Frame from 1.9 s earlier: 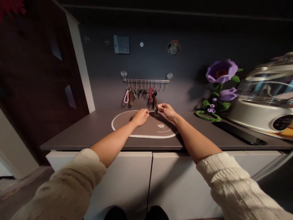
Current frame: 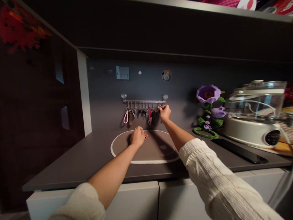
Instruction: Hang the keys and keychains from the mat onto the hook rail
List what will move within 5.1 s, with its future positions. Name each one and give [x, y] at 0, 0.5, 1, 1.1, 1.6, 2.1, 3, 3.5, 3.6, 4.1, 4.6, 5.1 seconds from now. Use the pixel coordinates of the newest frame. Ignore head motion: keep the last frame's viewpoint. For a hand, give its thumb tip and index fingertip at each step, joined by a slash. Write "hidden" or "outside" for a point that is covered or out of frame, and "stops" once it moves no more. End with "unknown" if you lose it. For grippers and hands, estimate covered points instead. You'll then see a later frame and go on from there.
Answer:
key with small red tag: [146, 136] [146, 136] [146, 136] [146, 136] [146, 136] [141, 136] [143, 135] [146, 133] [146, 133] [147, 131] [158, 119] [165, 110]
left hand: [142, 131]/[143, 131] [141, 131]/[142, 130] [138, 131]/[139, 130] [137, 131]/[138, 130] [137, 133]/[137, 131] [138, 133]/[138, 131] [139, 131]/[140, 132] [142, 126]/[143, 128] [142, 126]/[143, 127] [144, 125]/[145, 126] [146, 129]/[147, 131] [147, 132]/[147, 135]
right hand: [159, 107]/[161, 107] [158, 110]/[161, 111] [156, 117]/[159, 116] [154, 121]/[156, 120] [143, 137]/[144, 133] [145, 136]/[143, 137] [146, 136]/[144, 135] [146, 128]/[145, 128] [146, 128]/[146, 128] [146, 126]/[147, 127] [159, 113]/[160, 115] [165, 108]/[165, 108]

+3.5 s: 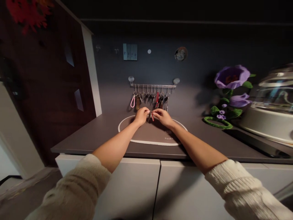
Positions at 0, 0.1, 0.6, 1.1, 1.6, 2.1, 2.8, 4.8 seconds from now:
key with small red tag: [152, 117] [152, 117] [153, 115] [167, 105] [175, 96] [174, 100] [175, 98] hidden
left hand: [149, 111]/[150, 113] [149, 111]/[150, 112] [151, 109]/[152, 111] [153, 114]/[154, 116] [153, 117]/[154, 120] [153, 117]/[154, 119] [154, 123]/[145, 101] unknown
right hand: [153, 113]/[152, 113] [153, 113]/[153, 113] [153, 111]/[154, 112] [168, 99]/[169, 101] [175, 94]/[176, 94] [174, 98]/[175, 97] [168, 115]/[176, 102] [158, 97]/[169, 94]

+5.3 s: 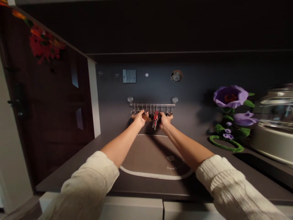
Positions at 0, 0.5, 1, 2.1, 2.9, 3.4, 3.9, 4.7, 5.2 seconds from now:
pink loop keychain: hidden hidden [140, 123] hidden hidden [130, 149] stops
keychain with brown tag: [145, 117] [146, 111] [137, 134] hidden hidden hidden hidden hidden [128, 154]
black-headed keys: [151, 117] [151, 117] [151, 117] hidden [155, 106] hidden hidden hidden hidden
red strap keychain: [156, 119] [158, 110] hidden [162, 151] stops
left hand: [144, 108]/[141, 110] [147, 102]/[142, 101] [149, 130]/[146, 124] [148, 147]/[145, 140] [144, 140]/[143, 140] [139, 136]/[138, 133] [129, 127]/[126, 148] [132, 131]/[129, 149] [138, 129]/[137, 132]
right hand: [161, 112]/[168, 112] [165, 104]/[173, 106] unknown

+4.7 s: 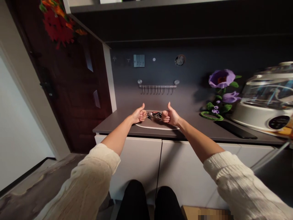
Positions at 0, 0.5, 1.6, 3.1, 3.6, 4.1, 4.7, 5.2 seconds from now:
pink loop keychain: [144, 114] [144, 114] hidden [143, 112] [145, 112] [144, 106] [139, 96] [140, 98]
left hand: [144, 103]/[143, 114] [147, 104]/[146, 106] [149, 116]/[151, 116] [145, 103]/[145, 104] [146, 103]/[146, 104] [141, 102]/[142, 106] [139, 104]/[141, 107] [139, 104]/[140, 107]
right hand: [169, 102]/[168, 114] [153, 100]/[154, 102] [153, 113]/[152, 113] [150, 108]/[149, 107] [148, 105]/[149, 106] [148, 99]/[149, 101] [144, 90]/[144, 92] [143, 92]/[143, 93]

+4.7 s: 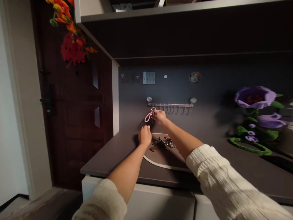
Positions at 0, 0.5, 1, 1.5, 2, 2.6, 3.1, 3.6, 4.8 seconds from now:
small silver key on a ring: hidden hidden hidden hidden hidden [157, 141] [157, 137] [158, 136] [160, 121]
left hand: [148, 126]/[150, 130] [147, 126]/[149, 130] [148, 127]/[149, 131] [152, 130]/[153, 133] [155, 138]/[155, 139] [155, 138]/[155, 140] [154, 133]/[155, 135] [156, 132]/[156, 133] [155, 135]/[156, 138]
right hand: [154, 110]/[153, 111] [152, 111]/[152, 113] [153, 115]/[154, 116] [158, 120]/[159, 118] [164, 135]/[163, 134] [162, 136]/[159, 135] [160, 136]/[158, 136] [159, 134]/[159, 135] [162, 118]/[162, 119]

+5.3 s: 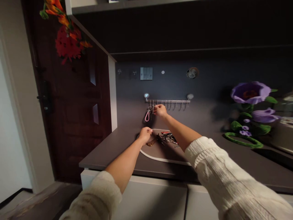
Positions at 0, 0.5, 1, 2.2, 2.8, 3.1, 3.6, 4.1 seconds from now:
left hand: [152, 130]/[153, 133] [152, 130]/[153, 133] [152, 130]/[153, 132] [157, 136]/[158, 133] [158, 133]/[158, 135] [156, 129]/[155, 131] [155, 125]/[154, 127] [154, 125]/[154, 126]
right hand: [155, 106]/[155, 107] [155, 107]/[153, 108] [155, 110]/[153, 110] [167, 130]/[165, 130] [165, 131]/[162, 129] [164, 131]/[161, 130] [162, 131]/[160, 130] [161, 132]/[160, 132]

